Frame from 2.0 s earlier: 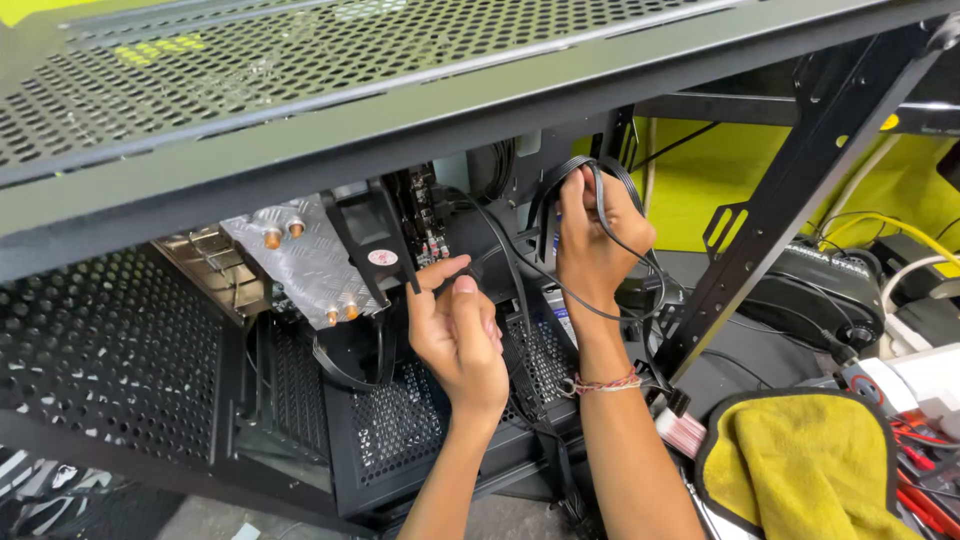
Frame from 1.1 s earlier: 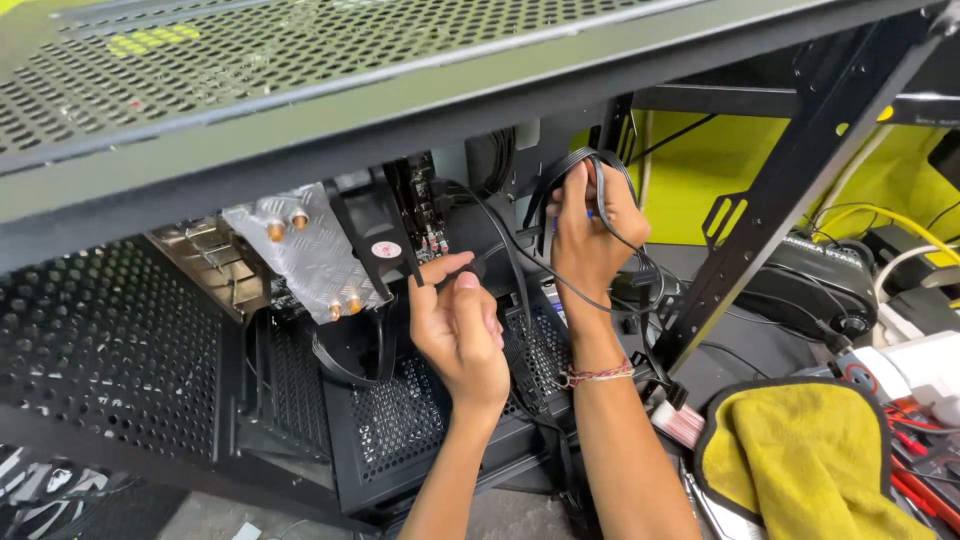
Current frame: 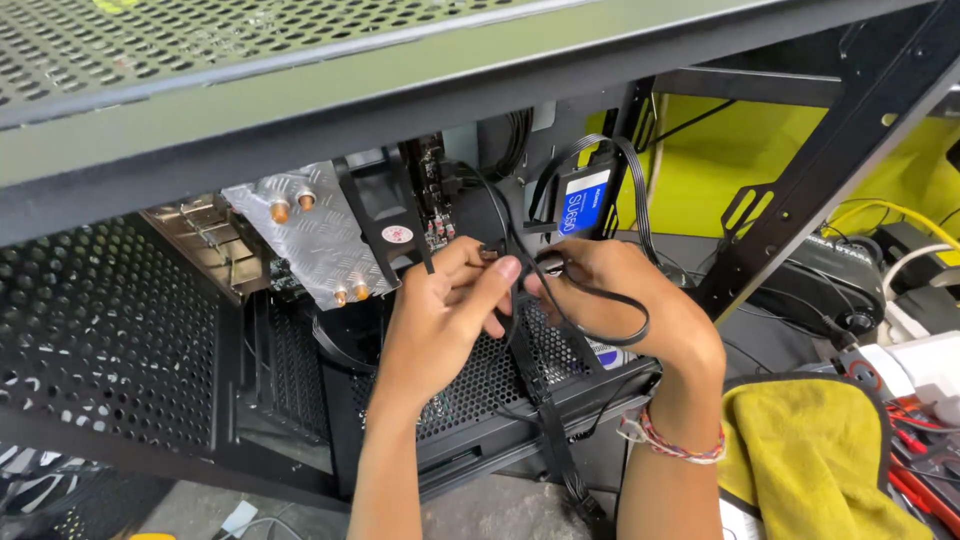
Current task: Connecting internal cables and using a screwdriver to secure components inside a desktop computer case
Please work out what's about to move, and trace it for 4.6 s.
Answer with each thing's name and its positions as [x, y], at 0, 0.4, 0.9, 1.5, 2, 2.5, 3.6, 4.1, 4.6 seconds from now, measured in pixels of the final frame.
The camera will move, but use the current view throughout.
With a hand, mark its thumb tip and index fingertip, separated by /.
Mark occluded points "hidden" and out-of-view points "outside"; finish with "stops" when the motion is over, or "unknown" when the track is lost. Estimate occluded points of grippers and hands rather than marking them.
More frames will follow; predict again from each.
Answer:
black SATA data cable: [638, 333] [640, 328] [643, 278] [647, 292] [654, 288] [649, 277] [649, 284] [645, 286] [648, 268]
black SATA data cable: [514, 293] [515, 297] [516, 287] [518, 286] [518, 293] [516, 281] [518, 277] [518, 278] [515, 264]
left hand: [510, 269]/[512, 279] [448, 254]/[464, 292] [468, 277]/[469, 307] [443, 247]/[459, 301] [465, 252]/[478, 279] [509, 276]/[527, 296] [510, 285]/[509, 272] [479, 292]/[461, 269] [513, 317]/[513, 304]
right hand: [536, 281]/[529, 283] [560, 283]/[566, 242] [544, 272]/[554, 230] [530, 276]/[543, 257] [525, 301]/[510, 314] [522, 241]/[526, 270] [523, 238]/[516, 268] [507, 276]/[520, 321] [518, 245]/[572, 287]

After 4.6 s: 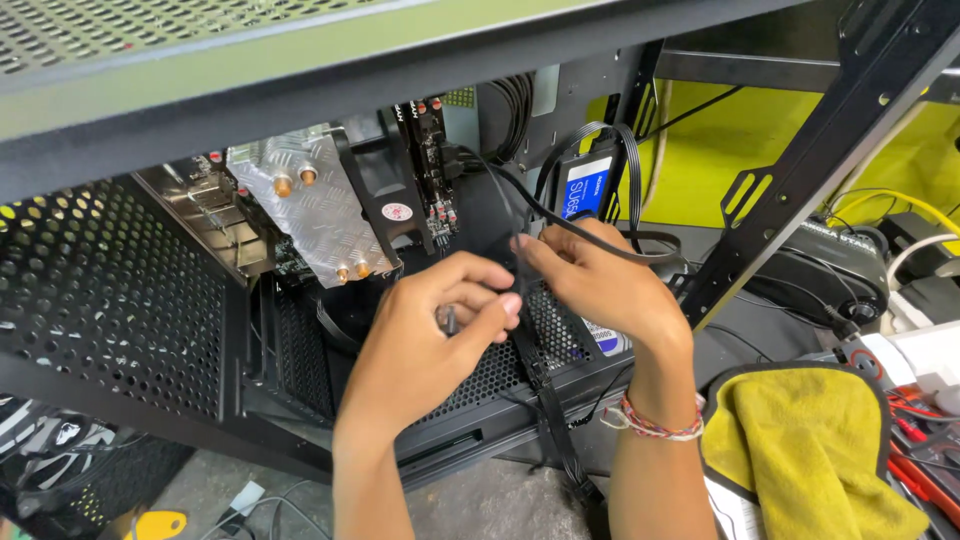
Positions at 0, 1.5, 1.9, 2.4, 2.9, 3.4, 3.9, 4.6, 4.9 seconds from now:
black SATA data cable: [648, 260] [633, 231] stops
black SATA data cable: [518, 255] [539, 234] [543, 207] [516, 200] [590, 229] [548, 243] [548, 271] [571, 273] [565, 276]
left hand: [514, 306]/[514, 293] [539, 330]/[519, 349] [550, 340]/[508, 363] [548, 299]/[548, 341] [559, 318]/[532, 289] [507, 248]/[492, 252] [446, 234]/[460, 266] [420, 253]/[447, 274] [420, 248]/[445, 270]
right hand: [520, 236]/[573, 278] [559, 218]/[559, 229] [578, 166]/[574, 190] [545, 217]/[530, 231] [523, 244]/[500, 251] [506, 215]/[511, 236] [454, 195]/[451, 136] [435, 164]/[449, 147] [442, 164]/[446, 142]

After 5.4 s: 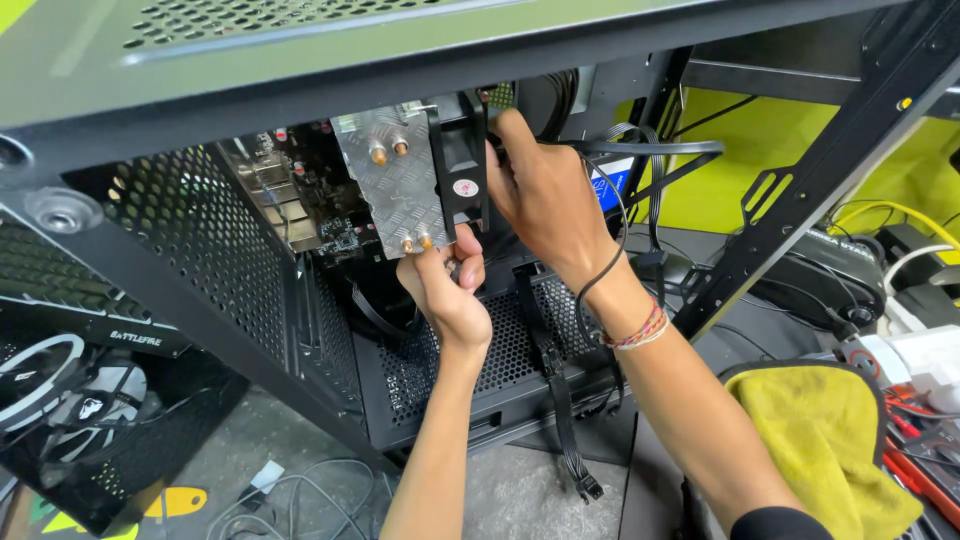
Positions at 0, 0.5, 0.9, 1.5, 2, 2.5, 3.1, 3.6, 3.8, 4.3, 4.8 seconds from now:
black SATA data cable: [618, 252] [624, 247] [632, 246] [661, 273] [664, 314] [646, 319] [637, 344] [650, 283] [599, 284] [536, 221] [551, 248]
left hand: [442, 231]/[481, 250] [428, 226]/[482, 246] [433, 226]/[482, 247] [449, 228]/[487, 250] [503, 206]/[503, 220] [487, 201]/[497, 240] [490, 207]/[498, 230] [485, 201]/[488, 241] [493, 211]/[492, 246] [479, 203]/[506, 223] [487, 206]/[501, 176]
right hand: [487, 149]/[493, 145] [490, 148]/[492, 142] [486, 148]/[486, 143] [515, 177]/[522, 168] [512, 225]/[495, 237] [499, 237]/[489, 213] [517, 273]/[506, 191] [608, 268]/[568, 267] [620, 231]/[588, 222] [541, 229]/[531, 248] [543, 160]/[547, 166]

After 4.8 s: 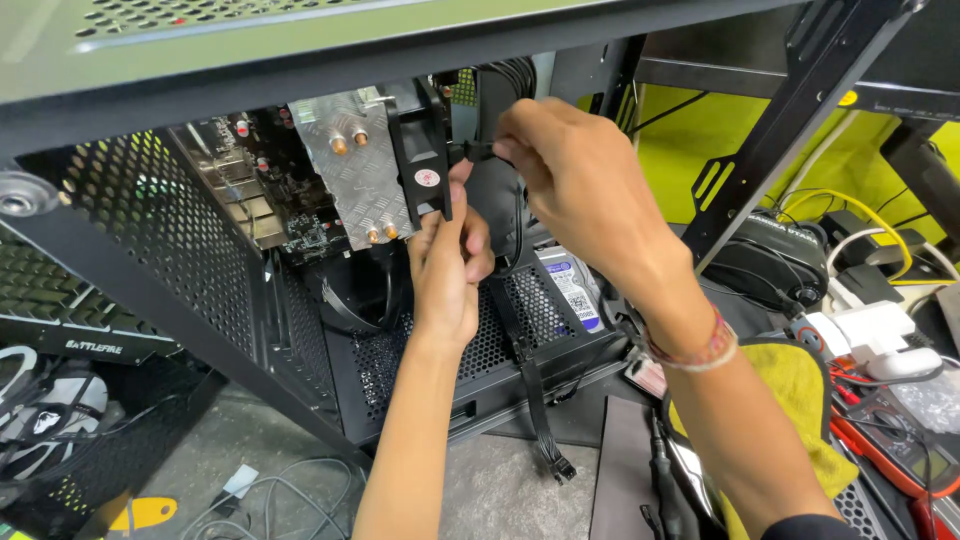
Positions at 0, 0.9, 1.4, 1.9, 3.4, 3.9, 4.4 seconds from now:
black SATA data cable: [519, 225] [532, 257] hidden hidden hidden [481, 144] [474, 144]
left hand: [457, 189]/[470, 162] [460, 189]/[469, 160] [471, 193]/[485, 166] [470, 195]/[487, 185] [448, 195]/[461, 232] [446, 193]/[466, 218] [470, 195]/[480, 212]
right hand: [507, 141]/[512, 146] [488, 137]/[488, 140] [490, 149]/[504, 156] [490, 153]/[500, 155] [459, 152]/[477, 159] [477, 191]/[483, 182] [497, 181]/[478, 159]

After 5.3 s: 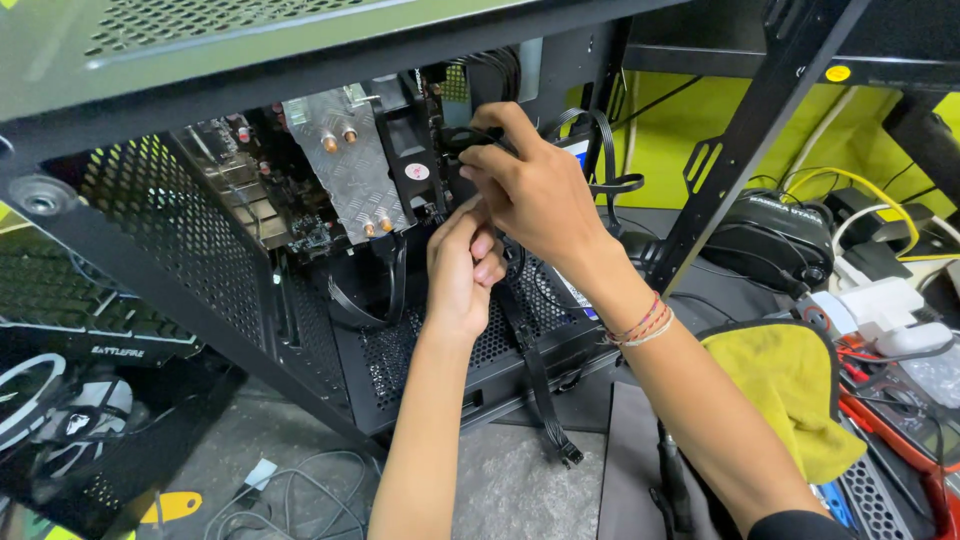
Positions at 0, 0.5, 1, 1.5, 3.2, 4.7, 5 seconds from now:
black SATA data cable: [465, 143] [464, 142] [463, 138] [551, 204] stops
left hand: [485, 207]/[497, 203] [489, 213]/[486, 234] [491, 221]/[498, 231] [487, 206]/[497, 223] [463, 205]/[475, 226] [505, 255]/[500, 253] [459, 247]/[469, 232]
right hand: [474, 163]/[472, 164] [472, 161]/[476, 158] [459, 171]/[471, 157] [473, 186]/[489, 181] unknown

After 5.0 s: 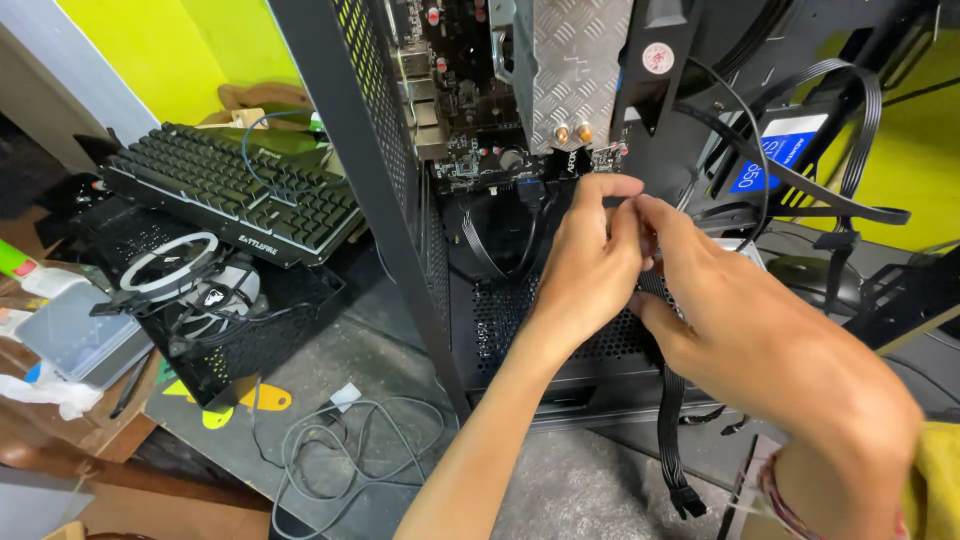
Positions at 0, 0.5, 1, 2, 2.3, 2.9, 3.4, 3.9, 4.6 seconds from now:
left hand: [629, 204]/[640, 192] [575, 267]/[590, 216] [614, 274]/[538, 225] [596, 262]/[487, 187] [597, 264]/[488, 185] [599, 252]/[505, 157] [628, 291]/[548, 188] [634, 283]/[560, 191] [611, 327]/[512, 204]
right hand: [644, 301]/[639, 219] [640, 312]/[632, 319] [646, 313]/[665, 331] [623, 316]/[646, 331] [625, 319]/[640, 330] [623, 321]/[645, 334] [663, 314]/[672, 333] [669, 314]/[677, 325] [632, 291]/[640, 301]

